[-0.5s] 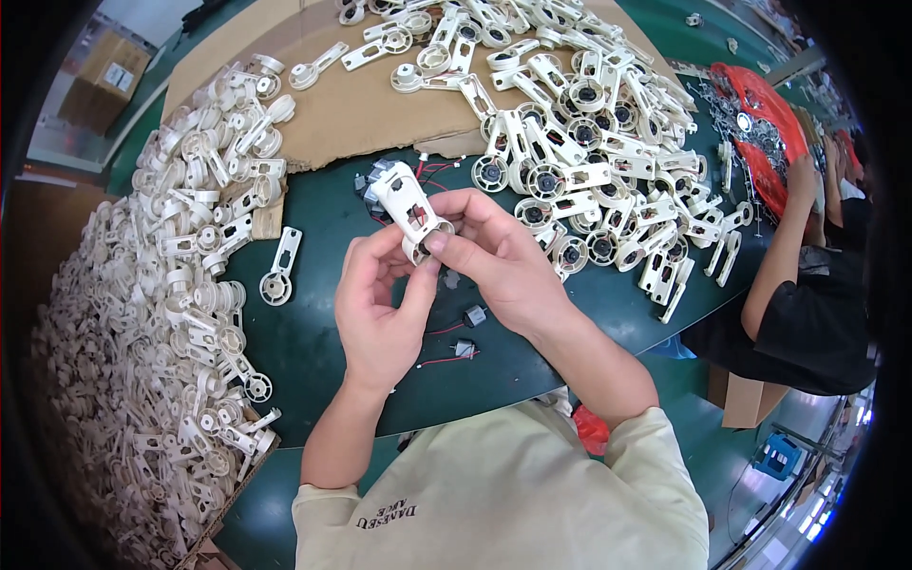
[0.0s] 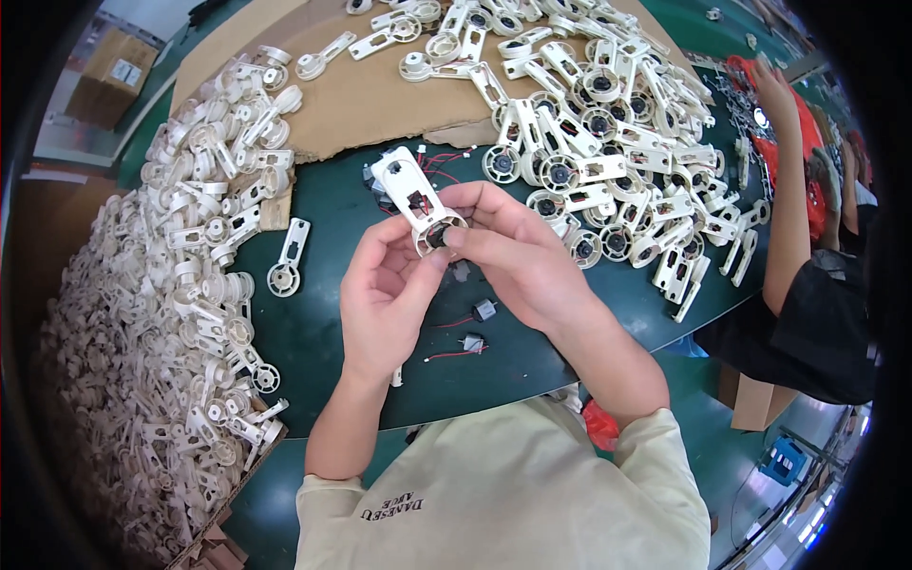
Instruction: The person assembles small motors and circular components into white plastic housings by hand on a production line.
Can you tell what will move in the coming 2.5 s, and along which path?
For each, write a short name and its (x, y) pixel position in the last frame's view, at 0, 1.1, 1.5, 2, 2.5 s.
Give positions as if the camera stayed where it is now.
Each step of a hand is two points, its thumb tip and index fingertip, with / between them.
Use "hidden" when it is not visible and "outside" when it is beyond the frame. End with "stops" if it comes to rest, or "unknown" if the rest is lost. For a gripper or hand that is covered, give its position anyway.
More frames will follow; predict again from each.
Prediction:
white plastic housing with motor: (420, 202) (425, 215) (410, 225) (419, 220) (436, 226)
left hand: (443, 260)/(427, 216) (445, 266)/(427, 229) (437, 275)/(409, 232) (432, 277)/(408, 231) (437, 276)/(420, 234)
right hand: (450, 233)/(435, 205) (446, 234)/(437, 211) (434, 258)/(427, 223) (429, 254)/(424, 222) (441, 249)/(428, 223)

